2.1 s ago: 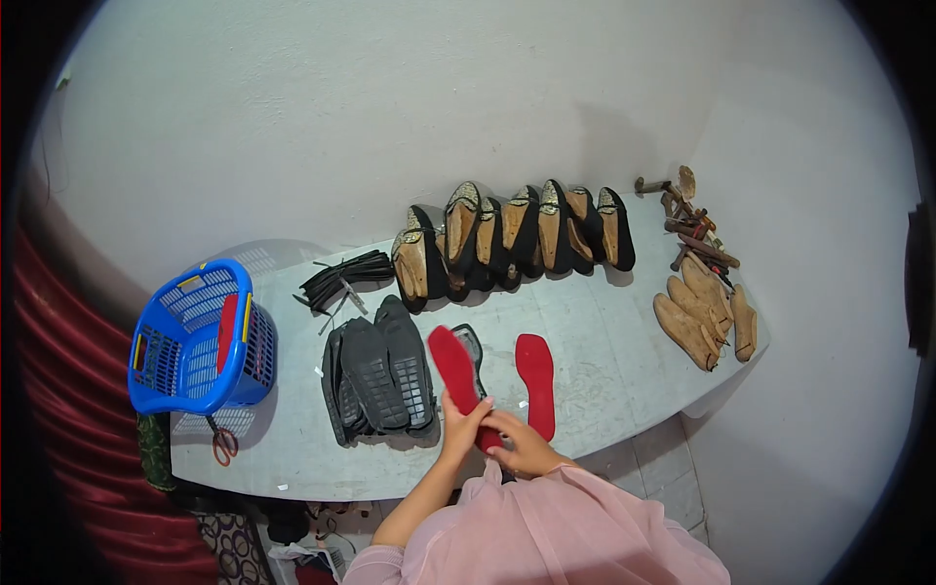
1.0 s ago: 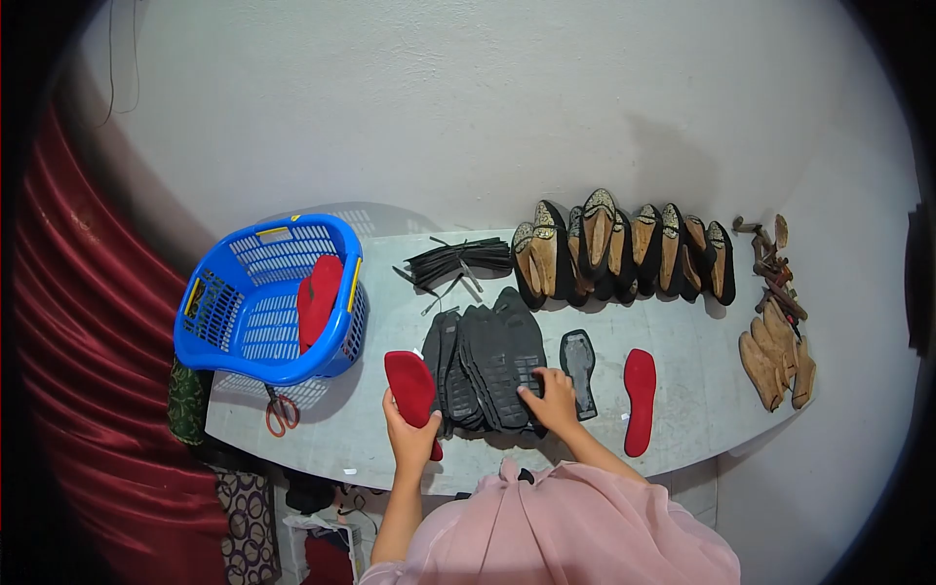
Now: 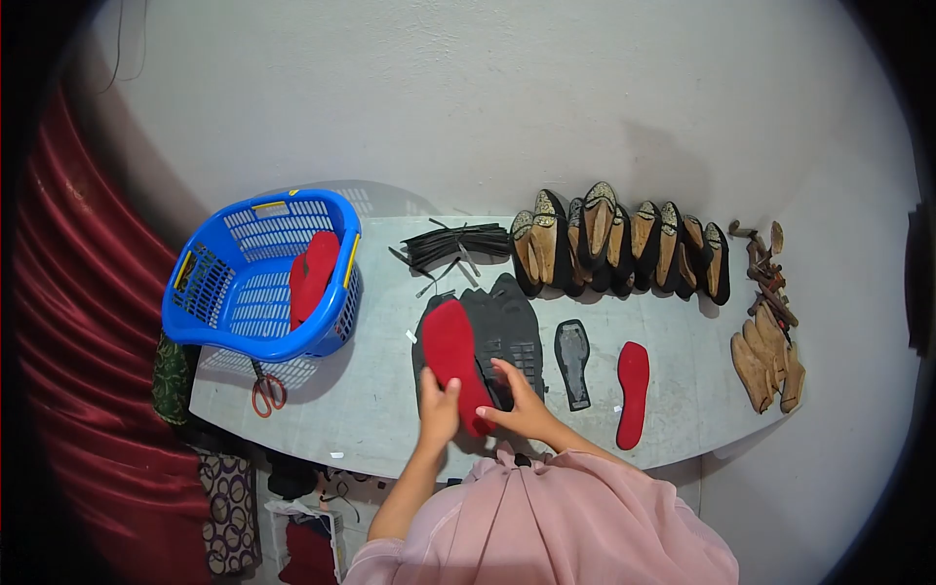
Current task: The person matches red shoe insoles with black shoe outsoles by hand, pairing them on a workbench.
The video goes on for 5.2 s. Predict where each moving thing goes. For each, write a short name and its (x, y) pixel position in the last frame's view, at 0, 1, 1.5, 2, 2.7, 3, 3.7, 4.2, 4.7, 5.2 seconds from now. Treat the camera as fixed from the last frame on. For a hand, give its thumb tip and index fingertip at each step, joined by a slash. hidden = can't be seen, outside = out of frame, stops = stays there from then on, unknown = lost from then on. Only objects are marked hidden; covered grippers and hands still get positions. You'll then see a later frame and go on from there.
red insole: (455, 363) (540, 373) (542, 370) (543, 373) (525, 355) (503, 367) (504, 385) (486, 393) (479, 399) (474, 395)
black rubber outsole: hidden (422, 365) (412, 355) (457, 357) (463, 353) (460, 365) (468, 393) (470, 416) (469, 406) (468, 403)
left hand: (454, 378)/(442, 358) (429, 378)/(417, 369) (432, 391)/(435, 364) (448, 358)/(465, 345) (435, 348)/(475, 330) (421, 364)/(468, 335) (416, 371)/(471, 348) (407, 386)/(470, 340) (407, 392)/(463, 344) (447, 397)/(468, 342)
right hand: (481, 409)/(494, 362) (532, 410)/(540, 372) (535, 410)/(541, 369) (536, 413)/(543, 370) (521, 406)/(535, 348) (498, 424)/(513, 362) (520, 433)/(527, 370) (514, 439)/(498, 405) (513, 443)/(491, 411) (507, 443)/(483, 408)

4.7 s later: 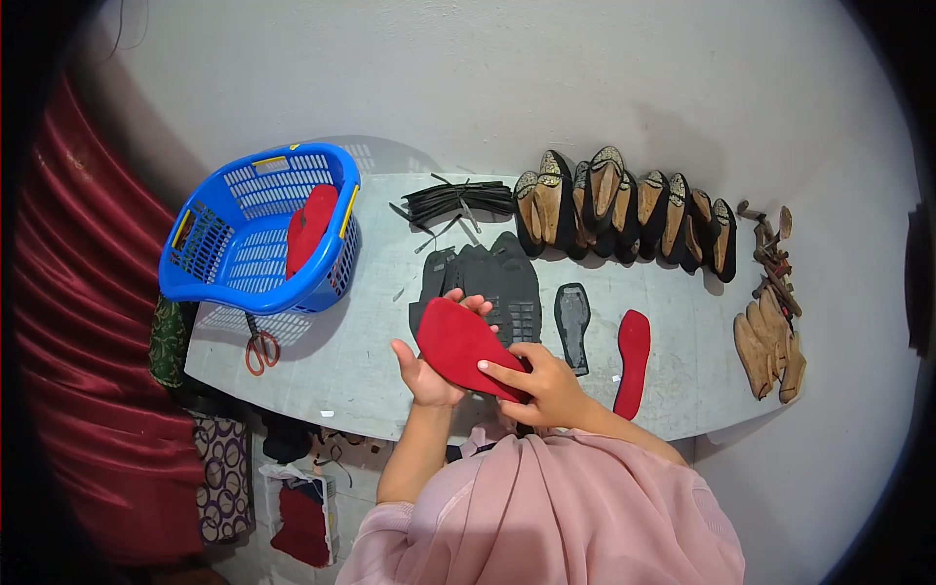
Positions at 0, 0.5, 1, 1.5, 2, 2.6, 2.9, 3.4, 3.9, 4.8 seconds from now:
red insole: (471, 351) (465, 346) (460, 341) (461, 338) (446, 336) (455, 341) (465, 345) (515, 399) hidden hidden
black rubber outsole: (459, 357) (458, 354) (455, 348) (461, 344) (458, 339) (455, 334) (480, 358) (515, 390) (549, 400) (551, 415)
left hand: (394, 339)/(457, 292) (436, 346)/(462, 290) (432, 352)/(457, 294) (414, 347)/(442, 281) (391, 345)/(404, 278) (375, 308)/(395, 287) (404, 315)/(408, 300) (454, 409)/(456, 392) (504, 426)/(508, 413) (539, 407)/(527, 397)
right hand: (506, 402)/(483, 365) (499, 402)/(474, 362) (494, 397)/(483, 342) (505, 359)/(497, 355) (520, 344)/(510, 348) (530, 346)/(517, 336) (534, 353)/(522, 339) (582, 403)/(567, 383) (590, 405)/(590, 396) (568, 402)/(571, 392)

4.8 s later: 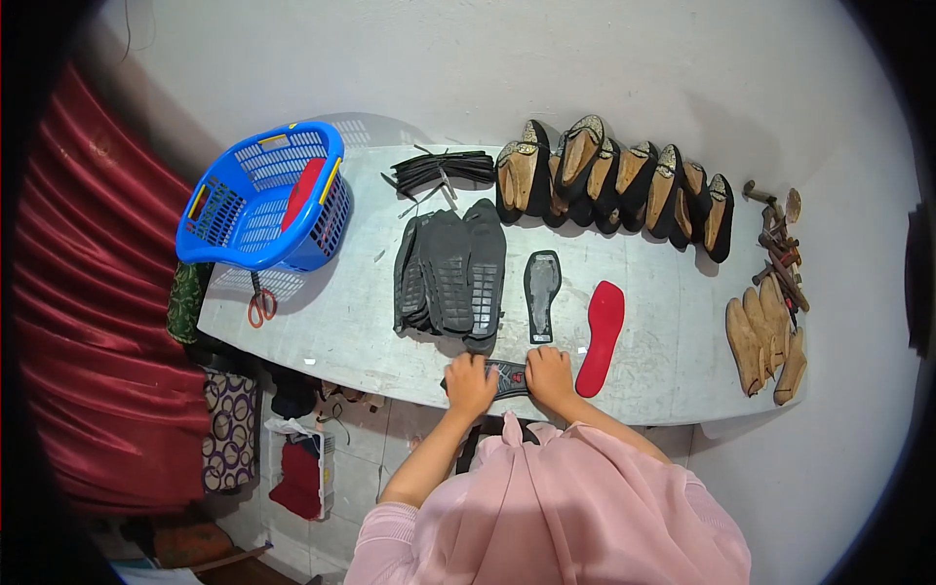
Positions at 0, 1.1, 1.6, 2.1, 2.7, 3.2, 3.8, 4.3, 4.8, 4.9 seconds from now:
red insole: hidden hidden hidden hidden (522, 369) (517, 374) (520, 374) (478, 372) (494, 373) (497, 373)
black rubber outsole: (506, 379) (504, 387) (500, 395) (484, 392) (479, 387) (478, 390) (484, 389) (483, 385) (493, 385) (496, 387)
left hand: (494, 369)/(483, 358) (500, 386)/(489, 376) (491, 396)/(482, 383) (468, 391)/(461, 378) (453, 389)/(444, 381) (450, 389)/(446, 376) (450, 388)/(444, 377) (452, 385)/(444, 374) (476, 374)/(477, 367) (480, 374)/(481, 366)
right hand: (524, 367)/(530, 358) (517, 387)/(524, 377) (508, 388)/(511, 385) (484, 387)/(495, 383) (464, 386)/(474, 380) (452, 385)/(463, 380) (457, 384)/(468, 379) (481, 382)/(491, 376) (501, 376)/(512, 372) (503, 381)/(516, 380)

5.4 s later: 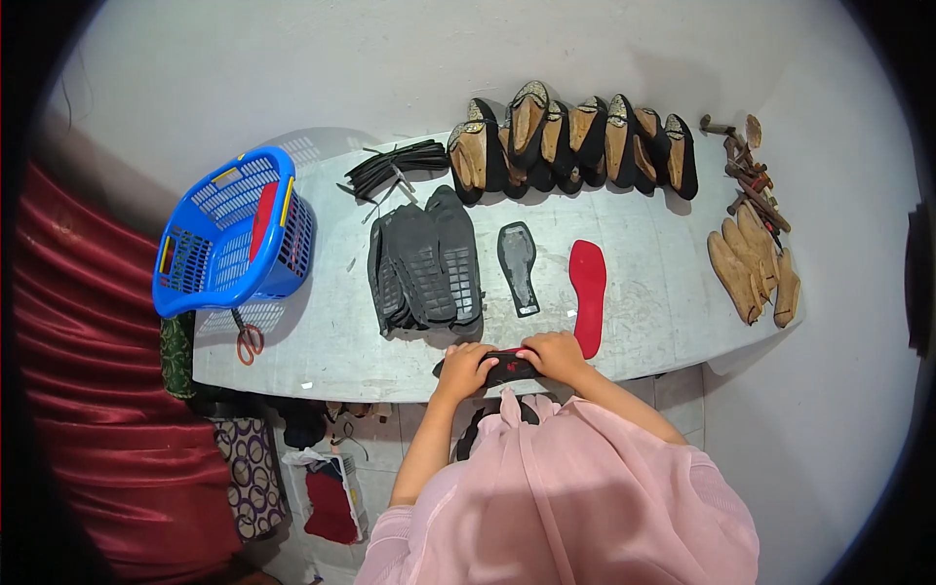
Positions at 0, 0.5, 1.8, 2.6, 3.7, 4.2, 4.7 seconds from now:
red insole: (507, 351) (514, 346) (519, 314) hidden hidden (461, 307) (478, 328)
black rubber outsole: (505, 367) (511, 362) (526, 345) (475, 321) (497, 353) (468, 339) (482, 350)
left hand: (496, 363)/(495, 353) (498, 359)/(494, 350) (521, 328)/(515, 312) (415, 284)/(440, 275) (481, 312)/(470, 323) (418, 309)/(427, 329) (444, 321)/(431, 311)
right hand: (517, 355)/(526, 351) (535, 355)/(538, 342) (543, 289)/(550, 297) (497, 382)/(523, 306) (485, 303)/(486, 306) (485, 308)/(505, 319) (509, 314)/(526, 330)

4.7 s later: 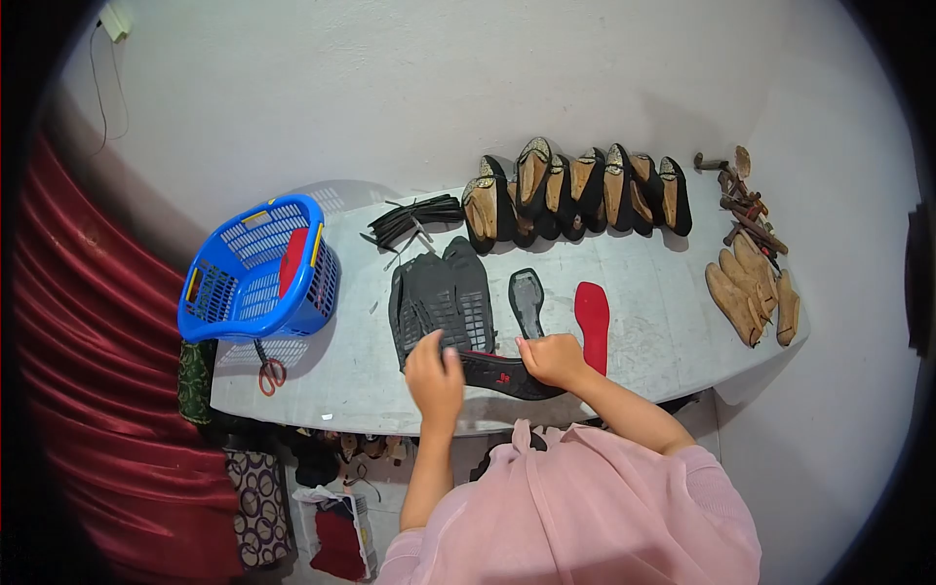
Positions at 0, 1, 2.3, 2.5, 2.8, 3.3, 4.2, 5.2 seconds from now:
red insole: (490, 355) (534, 342) hidden hidden hidden hidden hidden (339, 375)
black rubber outsole: (494, 374) (519, 381) (505, 390) (507, 393) (509, 390) (513, 393) (555, 364) (381, 373)
left hand: (460, 347)/(449, 339) (508, 373)/(501, 375) (516, 398)/(499, 368) (509, 389)/(501, 365) (512, 392)/(503, 370) (517, 394)/(500, 381) (539, 343)/(519, 359) (377, 390)/(394, 370)
right hand: (517, 344)/(534, 359) (550, 357)/(563, 315) (516, 367)/(516, 345) (510, 371)/(506, 349) (516, 374)/(513, 360) (520, 364)/(532, 370) (603, 306)/(606, 324) (378, 305)/(391, 307)

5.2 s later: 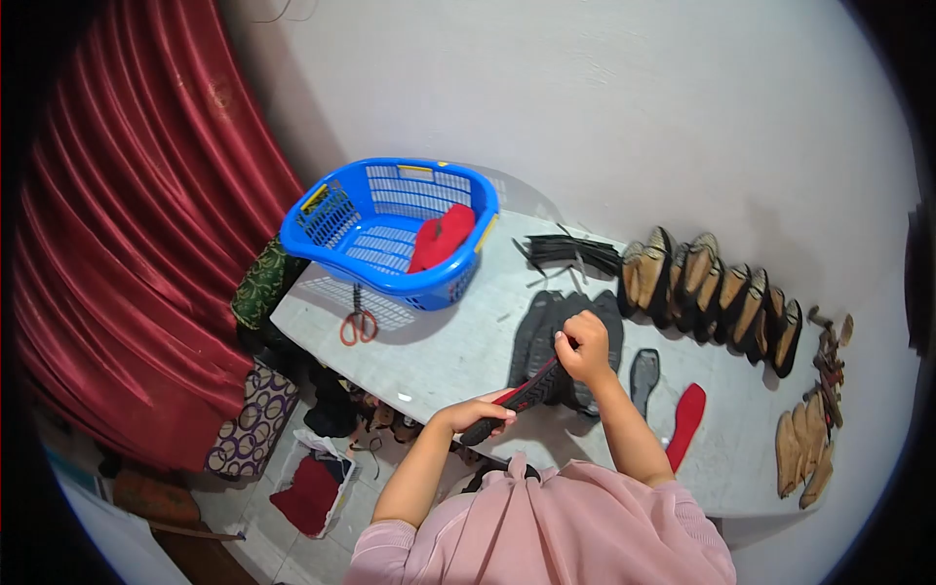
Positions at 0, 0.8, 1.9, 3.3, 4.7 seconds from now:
red insole: (513, 393) (420, 197) (428, 252) (430, 238) (430, 238)
black rubber outsole: (525, 398) (423, 213) (438, 248) hidden hidden
red insole: (686, 424) (686, 424) (686, 424) (686, 424) (703, 403)
left hand: (511, 412)/(527, 396) (412, 246)/(390, 203) (421, 263)/(410, 243) (555, 337)/(561, 328) (627, 367)/(627, 361)
right hand: (560, 335)/(573, 343) (433, 165)/(436, 157) (435, 211)/(434, 199) (698, 405)/(707, 397) (686, 430)/(709, 414)

